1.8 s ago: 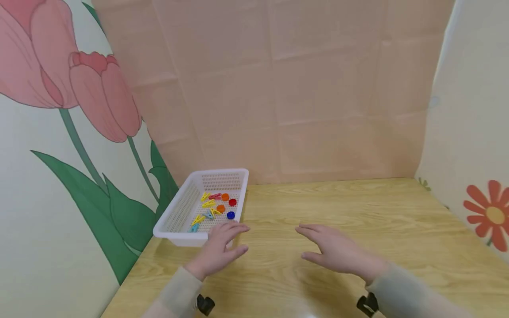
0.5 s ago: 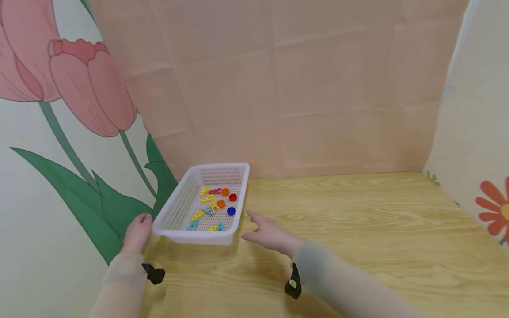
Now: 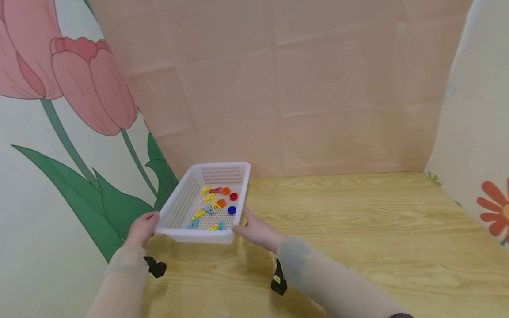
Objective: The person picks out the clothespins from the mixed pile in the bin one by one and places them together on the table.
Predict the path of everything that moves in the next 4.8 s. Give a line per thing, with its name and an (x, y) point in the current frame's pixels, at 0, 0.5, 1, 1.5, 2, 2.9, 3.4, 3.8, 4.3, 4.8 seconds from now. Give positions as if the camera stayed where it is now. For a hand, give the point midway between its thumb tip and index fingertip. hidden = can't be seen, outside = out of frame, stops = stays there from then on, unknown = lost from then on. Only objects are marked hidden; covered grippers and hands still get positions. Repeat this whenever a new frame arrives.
left hand: (166, 213) (169, 211) (173, 212) (174, 215) (175, 214) (178, 214) stops

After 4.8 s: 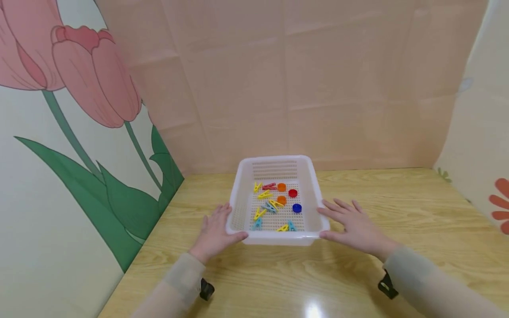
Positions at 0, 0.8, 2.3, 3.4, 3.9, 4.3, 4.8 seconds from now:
left hand: (249, 219) (249, 220) (247, 219) (244, 197) (245, 201) (243, 206) (242, 212)

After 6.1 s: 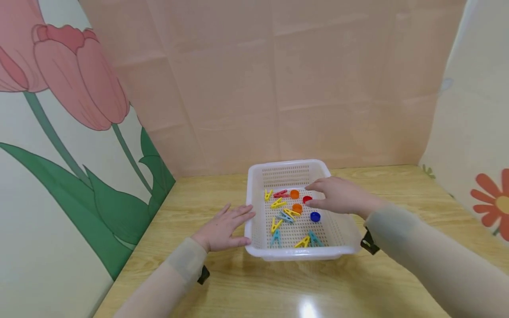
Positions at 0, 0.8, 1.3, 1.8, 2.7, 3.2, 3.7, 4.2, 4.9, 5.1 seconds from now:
yellow clothespin: (291, 213) (291, 213) (291, 213) (291, 213) (291, 213) (291, 212) (283, 200) (290, 189) (329, 162) (343, 162)
right hand: (315, 198) (287, 198) (292, 209) (303, 214) (303, 219) (304, 216) (297, 204) (304, 193) (343, 168) (354, 169)

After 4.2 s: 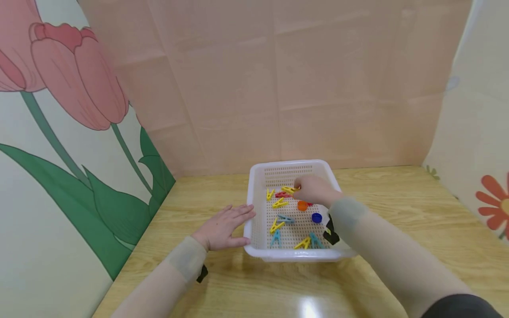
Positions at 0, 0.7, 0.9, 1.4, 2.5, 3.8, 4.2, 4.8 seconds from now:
yellow clothespin: (289, 190) (330, 163) (344, 164) (359, 171) (356, 198) hidden hidden (356, 208)
right hand: (304, 194) (344, 169) (355, 170) (371, 178) (368, 207) unknown

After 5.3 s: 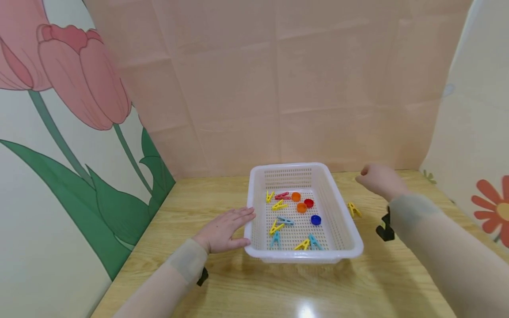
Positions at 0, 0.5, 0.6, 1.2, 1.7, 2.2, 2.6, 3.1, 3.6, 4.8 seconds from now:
right hand: (368, 178) (346, 168) (339, 168) (312, 174) (297, 186) (291, 198) (290, 212) (293, 223) (297, 225) (297, 230)

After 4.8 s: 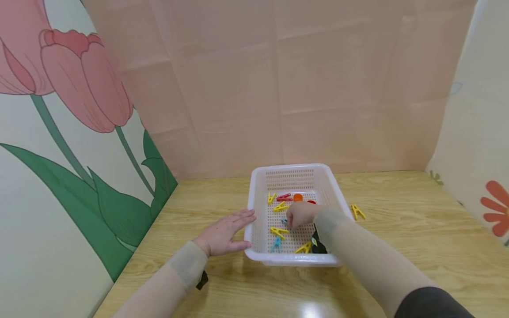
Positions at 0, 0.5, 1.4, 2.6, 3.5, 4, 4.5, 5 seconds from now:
light blue clothespin: (285, 222) (287, 222) (279, 210) (274, 190) (283, 178) (293, 168) (307, 161) (323, 159)
right hand: (300, 228) (299, 226) (292, 211) (287, 193) (296, 182) (306, 171) (321, 164) (337, 163)

